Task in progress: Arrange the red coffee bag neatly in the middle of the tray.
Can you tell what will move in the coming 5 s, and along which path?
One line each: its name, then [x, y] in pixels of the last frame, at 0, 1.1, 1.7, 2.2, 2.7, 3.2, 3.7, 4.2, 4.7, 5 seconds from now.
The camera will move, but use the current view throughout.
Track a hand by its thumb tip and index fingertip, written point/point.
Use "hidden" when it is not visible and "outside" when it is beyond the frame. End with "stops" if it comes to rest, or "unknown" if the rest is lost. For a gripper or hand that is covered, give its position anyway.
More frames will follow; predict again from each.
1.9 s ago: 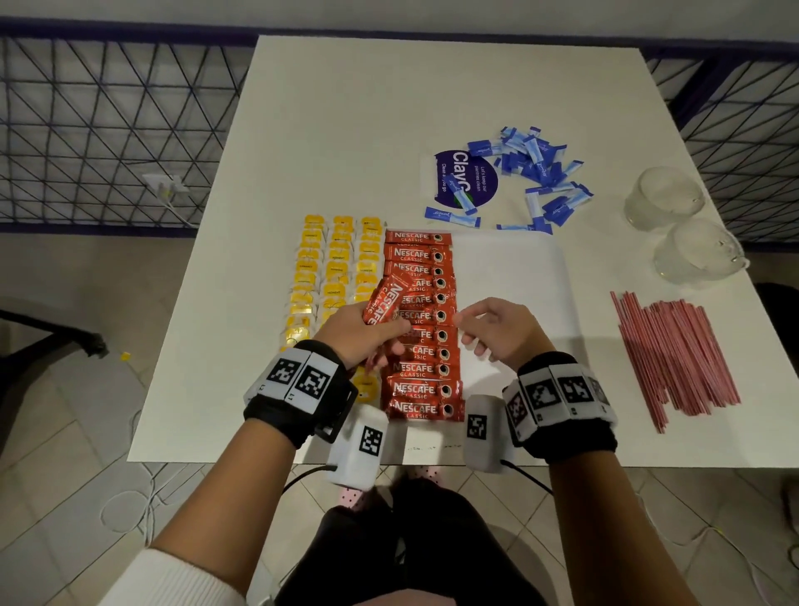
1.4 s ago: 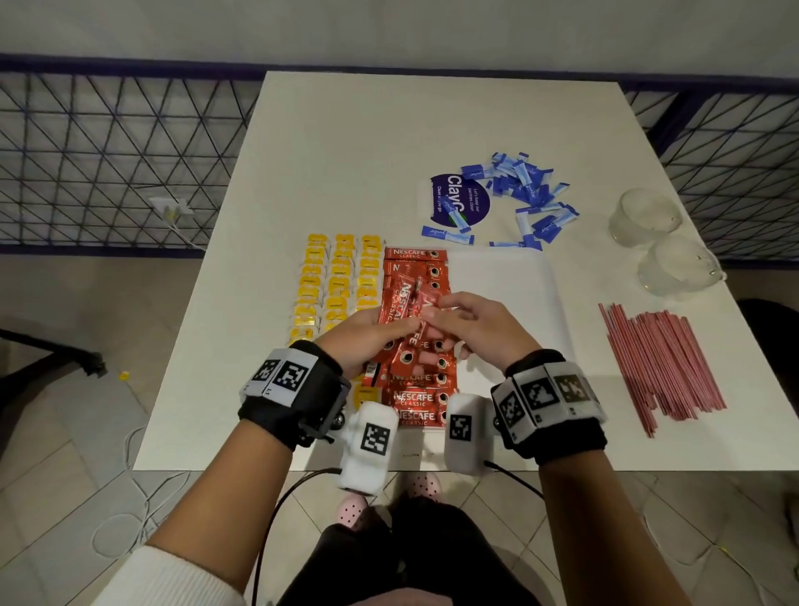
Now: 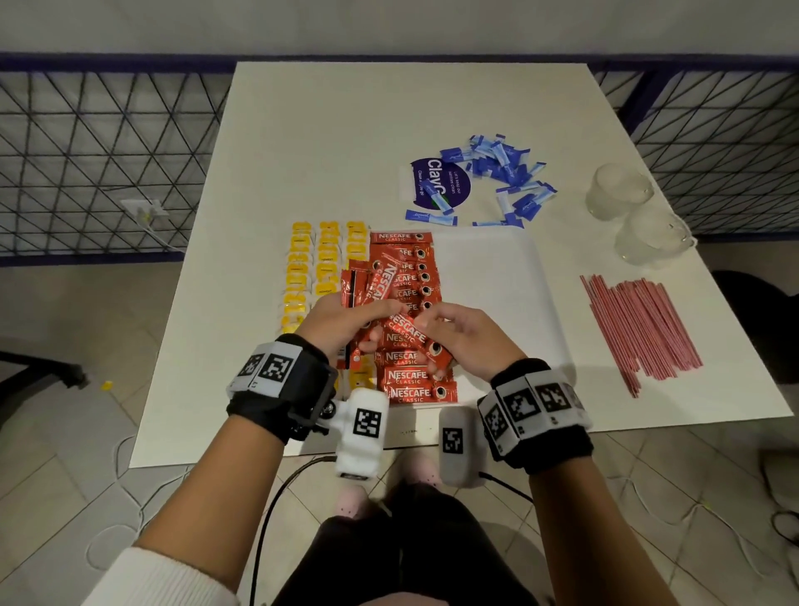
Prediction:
bunch of red Nescafe sachets: [367, 287] [378, 312] [393, 317] [387, 308] [394, 304] [356, 284] [389, 310] [382, 335] [391, 344] [393, 344]
red Nescafe sachet: [413, 335] [417, 361] [416, 357] [414, 357] [414, 357] [414, 357] [414, 357] hidden hidden hidden
red Nescafe sachet: hidden hidden hidden hidden [424, 323] [410, 333] [442, 299] [418, 365] [418, 373] [417, 374]
left hand: [402, 306]/[398, 306] [385, 330]/[378, 318] [386, 333]/[382, 311] [392, 329]/[380, 314] [424, 306]/[418, 327] [393, 287]/[373, 305] [420, 328]/[395, 340] [400, 355]/[386, 356] [396, 363]/[387, 346] [398, 365]/[389, 343]
right hand: [411, 319]/[413, 330] [444, 348]/[449, 356] [445, 351]/[449, 352] [443, 331]/[457, 338] [429, 300]/[434, 299] [412, 334]/[418, 332] [427, 323]/[432, 317] [451, 361]/[447, 358] [448, 367]/[452, 365] [446, 368]/[453, 367]

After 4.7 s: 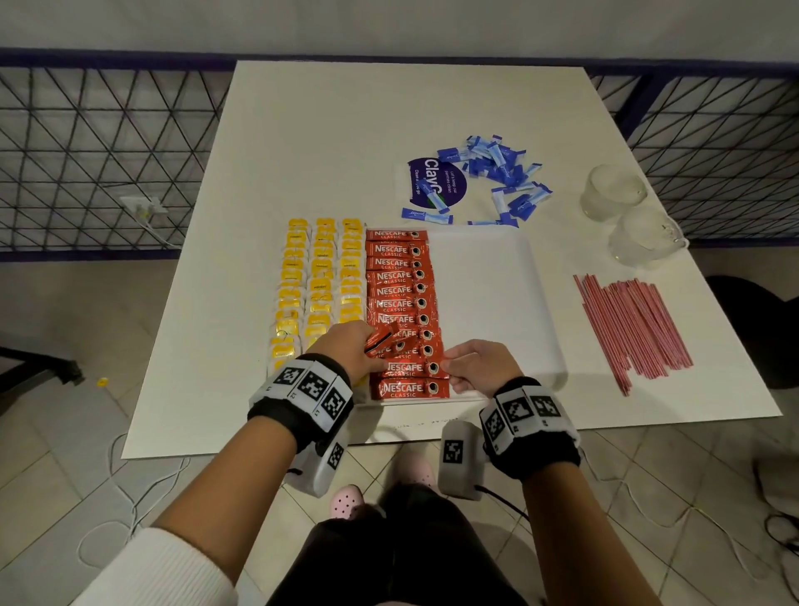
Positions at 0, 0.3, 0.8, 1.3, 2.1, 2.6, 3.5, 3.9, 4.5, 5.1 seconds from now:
bunch of red Nescafe sachets: [385, 340] [386, 340] [382, 331] [366, 314] [375, 353] [380, 353] [366, 292] [357, 279] [388, 252] [373, 271]
red Nescafe sachet: hidden hidden hidden [422, 331] [408, 385] stops
red Nescafe sachet: hidden hidden hidden hidden hidden hidden [407, 301] [412, 287] [447, 247] [407, 291]
left hand: [389, 358]/[381, 342] [391, 360]/[383, 339] [402, 343]/[390, 337] [399, 327]/[395, 329] [386, 375]/[384, 367] [389, 373]/[384, 365] [386, 300]/[389, 307] [380, 290]/[381, 299] [422, 262]/[417, 264] [387, 288]/[384, 285]
right hand: [441, 363]/[445, 361] [439, 364]/[445, 363] [435, 346]/[448, 336] [437, 331]/[443, 341] [441, 378]/[436, 372] [435, 381]/[442, 374] [422, 286]/[428, 297] [435, 277]/[433, 282] [421, 285]/[424, 283] [431, 286]/[436, 285]

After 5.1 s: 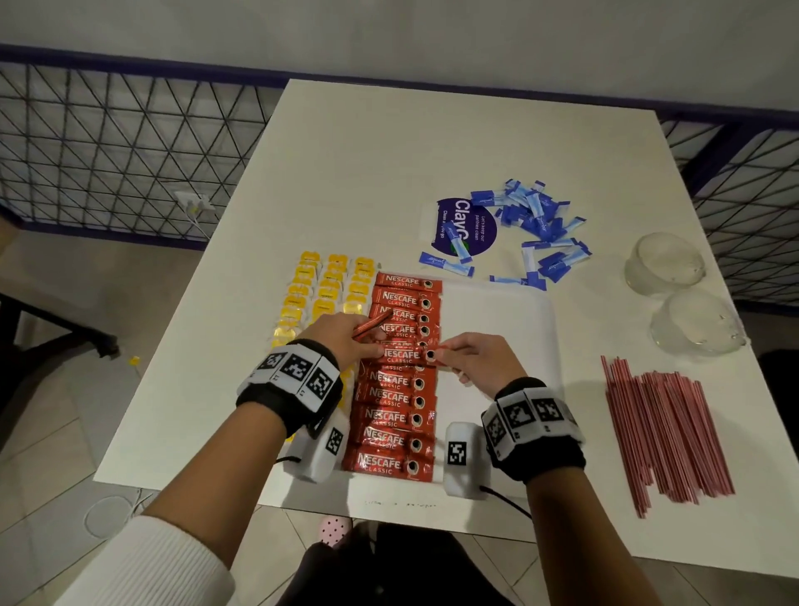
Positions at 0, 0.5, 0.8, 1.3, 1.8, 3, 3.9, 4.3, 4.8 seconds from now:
bunch of red Nescafe sachets: [372, 324] [373, 319] [373, 315] [377, 319] [404, 338] [404, 378] [399, 364] stops
left hand: [384, 345]/[382, 340] [380, 330]/[377, 334] [379, 319]/[374, 323] [375, 326]/[372, 318] [413, 351]/[403, 350] [371, 353]/[373, 350] [376, 363]/[377, 355] [375, 342]/[380, 315] [379, 342]/[380, 317]
right hand: [431, 351]/[436, 351] [434, 345]/[439, 343] [433, 336]/[438, 336] [431, 338]/[440, 339] [416, 343]/[416, 334] [439, 372]/[433, 368] [420, 379]/[424, 370] [441, 346]/[445, 344] [434, 346]/[446, 337]

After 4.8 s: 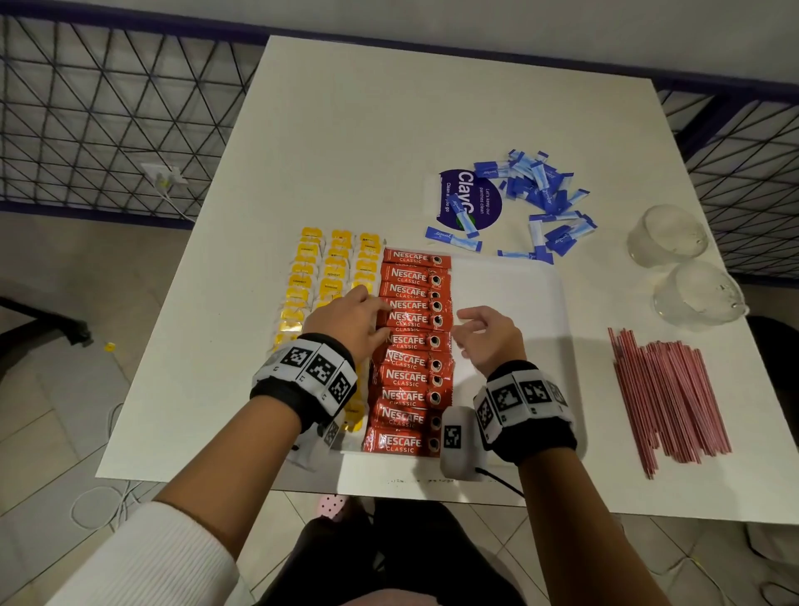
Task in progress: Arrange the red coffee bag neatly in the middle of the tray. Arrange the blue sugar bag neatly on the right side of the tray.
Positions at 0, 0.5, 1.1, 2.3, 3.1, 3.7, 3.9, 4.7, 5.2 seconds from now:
bunch of blue sugar sachets: [559, 236] [559, 236] [559, 236] [562, 235] [549, 221] [548, 236] [546, 245] [577, 206] [604, 210]
left hand: [394, 321]/[391, 295] [397, 341]/[395, 300] [415, 309]/[421, 298] [464, 231]/[469, 220] [463, 232]/[459, 221] [487, 198]/[485, 204] [486, 188]/[480, 188] [538, 231]/[511, 231] [562, 228]/[538, 233]
right hand: [448, 323]/[458, 314] [438, 359]/[458, 350] [496, 331]/[514, 342] [566, 248]/[560, 237] [538, 222]/[559, 227] [565, 234]/[546, 206] [562, 269]/[558, 249] [576, 202]/[579, 188] [592, 209]/[592, 210]

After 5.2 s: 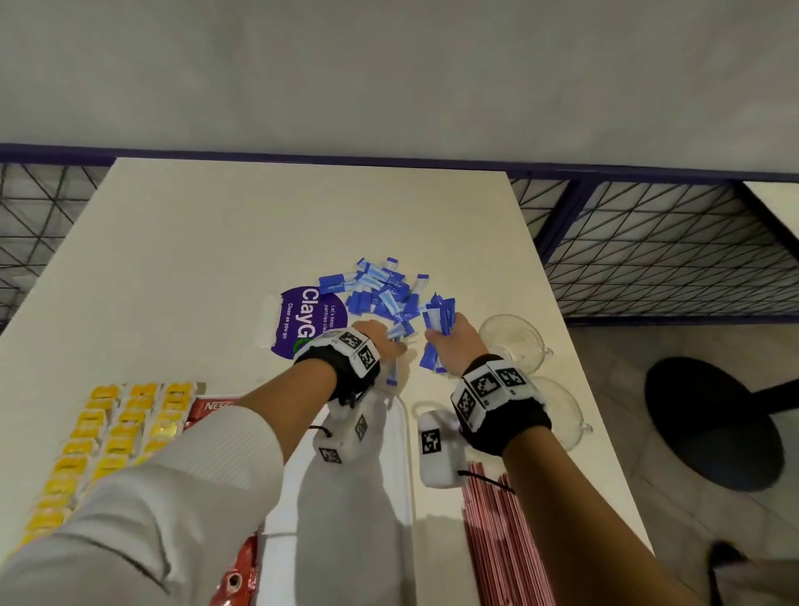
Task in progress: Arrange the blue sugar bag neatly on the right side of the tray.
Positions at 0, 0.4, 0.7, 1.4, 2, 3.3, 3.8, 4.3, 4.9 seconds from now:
bunch of blue sugar sachets: [438, 327] [383, 363] [313, 409] [228, 404] [233, 381] [217, 379] [229, 381] [259, 405] [234, 392]
blue sugar sachet: hidden hidden hidden [300, 396] [297, 387] [312, 405] stops
blue sugar sachet: hidden hidden hidden hidden hidden hidden hidden [300, 405] [287, 415]
left hand: [404, 346]/[384, 351] [354, 318]/[357, 348] [333, 396]/[324, 407] [242, 380]/[250, 386] [272, 388]/[249, 399] [244, 376]/[228, 389] [246, 382]/[254, 386] [284, 398]/[300, 406] [278, 387]/[268, 401]
right hand: [427, 327]/[434, 323] [365, 357]/[361, 347] [304, 417]/[296, 385] [294, 415]/[302, 409] [317, 393]/[309, 398] [333, 400]/[339, 415] [339, 381]/[339, 404] [311, 390]/[315, 401] [274, 420]/[272, 406]

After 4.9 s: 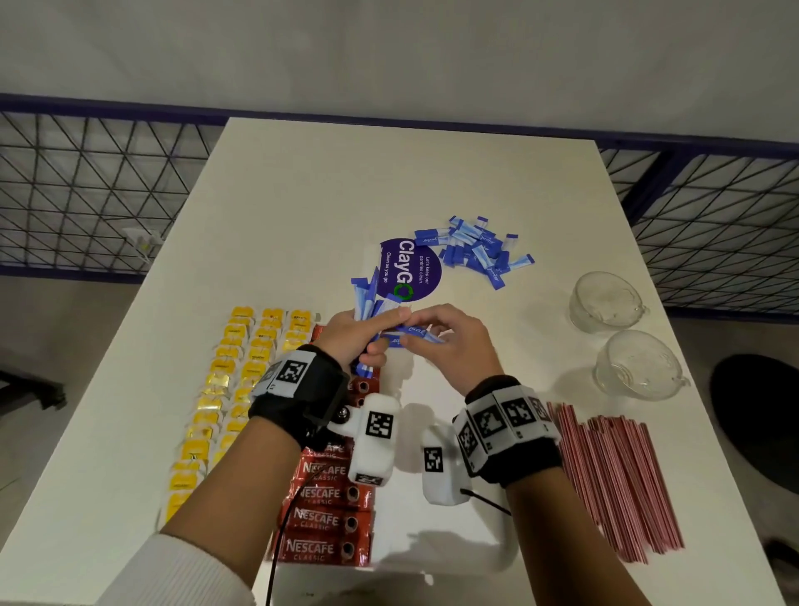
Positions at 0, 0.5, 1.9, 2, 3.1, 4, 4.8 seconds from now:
bunch of blue sugar sachets: [371, 310] [359, 311] [347, 310] [348, 311] [383, 329] [371, 335] [348, 324]
blue sugar sachet: [415, 334] [424, 325] [411, 352] stops
blue sugar sachet: hidden hidden hidden hidden [428, 327] [424, 358] [410, 364]
left hand: [407, 309]/[399, 320] [393, 318]/[372, 327] [374, 307]/[361, 319] [373, 312]/[363, 321] [400, 321]/[410, 342] [396, 348]/[391, 361] [370, 337]/[357, 350]
right hand: [403, 337]/[404, 324] [444, 320]/[447, 317] [435, 356]/[450, 353] [435, 357]/[449, 354] [446, 312]/[450, 313] [448, 364]/[444, 358] [424, 370]/[439, 371]

